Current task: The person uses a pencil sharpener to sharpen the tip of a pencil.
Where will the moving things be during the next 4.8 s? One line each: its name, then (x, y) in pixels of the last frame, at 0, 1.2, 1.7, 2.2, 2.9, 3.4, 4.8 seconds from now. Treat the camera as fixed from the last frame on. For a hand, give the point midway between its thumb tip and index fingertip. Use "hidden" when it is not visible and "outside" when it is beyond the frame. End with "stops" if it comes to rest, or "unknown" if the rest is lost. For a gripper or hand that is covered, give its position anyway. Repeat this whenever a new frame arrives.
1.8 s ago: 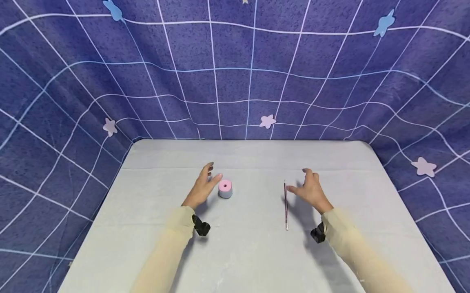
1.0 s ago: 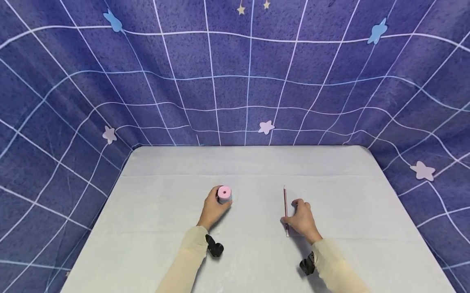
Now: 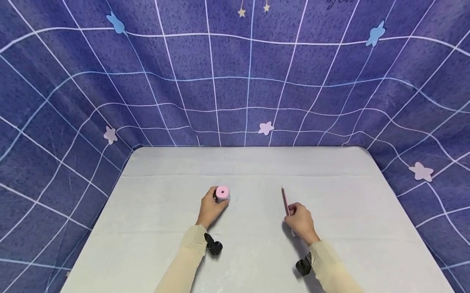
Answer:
pink and blue pencil sharpener: (222, 195) (214, 173) (225, 177) (231, 184) (232, 190) (231, 192) (226, 189)
red striped pencil: (288, 212) (284, 178) (268, 181) (261, 186) (261, 189) (259, 192) (256, 191)
left hand: (220, 194) (212, 173) (221, 177) (228, 183) (232, 190) stops
right hand: (284, 213) (286, 182) (272, 184) (265, 187) (262, 189) (261, 191) (254, 192)

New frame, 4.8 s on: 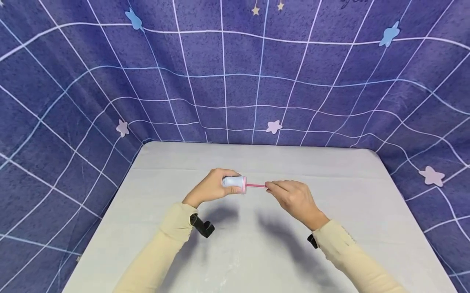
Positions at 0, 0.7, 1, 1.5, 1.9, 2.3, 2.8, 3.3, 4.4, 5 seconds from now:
pink and blue pencil sharpener: (234, 184) (242, 193) (247, 199) (243, 188) (240, 187) (239, 190) (244, 194) hidden (242, 198) (240, 197)
red striped pencil: (264, 186) (268, 193) (269, 198) (267, 189) (262, 189) (262, 190) (266, 192) (268, 207) (265, 197) (263, 205)
left hand: (238, 186) (244, 192) (246, 197) (244, 184) (238, 185) (239, 193) (242, 198) (244, 196) (241, 203) (239, 200)
right hand: (262, 188) (264, 195) (266, 200) (264, 194) (260, 191) (262, 190) (263, 193) (264, 208) (262, 197) (261, 208)

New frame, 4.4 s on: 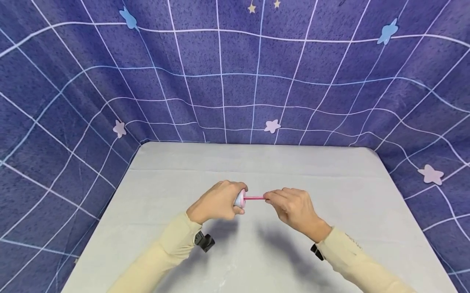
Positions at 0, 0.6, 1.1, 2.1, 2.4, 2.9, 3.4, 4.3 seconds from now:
pink and blue pencil sharpener: (239, 199) (238, 197) (237, 197) (237, 201) (237, 202) (238, 197) (237, 200) (244, 211)
red striped pencil: (262, 198) (261, 206) (259, 196) (263, 211) (259, 202) (260, 198) (262, 198) (266, 209)
right hand: (259, 197) (259, 209) (256, 198) (258, 212) (257, 206) (260, 200) (262, 199) (262, 211)

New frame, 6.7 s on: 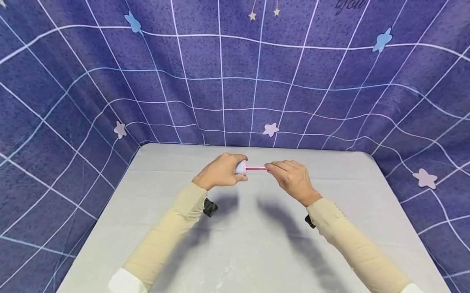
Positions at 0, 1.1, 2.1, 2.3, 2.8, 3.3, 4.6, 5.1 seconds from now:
pink and blue pencil sharpener: (240, 168) (242, 182) (243, 181) (245, 185) (244, 182) (240, 178) (243, 175) (241, 172)
red striped pencil: (264, 168) (264, 181) (265, 180) (266, 185) (266, 181) (263, 178) (264, 174) (264, 170)
left hand: (243, 172) (241, 184) (243, 184) (243, 185) (244, 183) (243, 183) (242, 175) (243, 174)
right hand: (262, 168) (261, 182) (262, 181) (262, 186) (264, 184) (263, 178) (263, 176) (264, 170)

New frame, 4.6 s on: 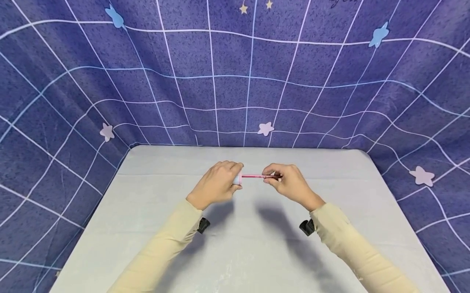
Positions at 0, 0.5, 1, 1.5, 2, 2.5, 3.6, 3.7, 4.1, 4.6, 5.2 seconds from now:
pink and blue pencil sharpener: (237, 177) (235, 175) (237, 182) (239, 185) (236, 178) (231, 182) (229, 176) (228, 176) (227, 177) (232, 182) (233, 180)
left hand: (236, 178) (237, 177) (237, 183) (239, 185) (234, 185) (235, 187) (232, 183) (232, 182) (231, 185) stops

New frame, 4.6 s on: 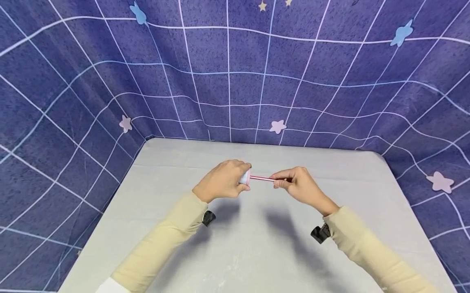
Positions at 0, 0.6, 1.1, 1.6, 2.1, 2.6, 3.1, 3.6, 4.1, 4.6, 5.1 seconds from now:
pink and blue pencil sharpener: (244, 177) (245, 176) (242, 174) (248, 179) (244, 173) (239, 172) (241, 177) (249, 187) (246, 178) (241, 183) (243, 183)

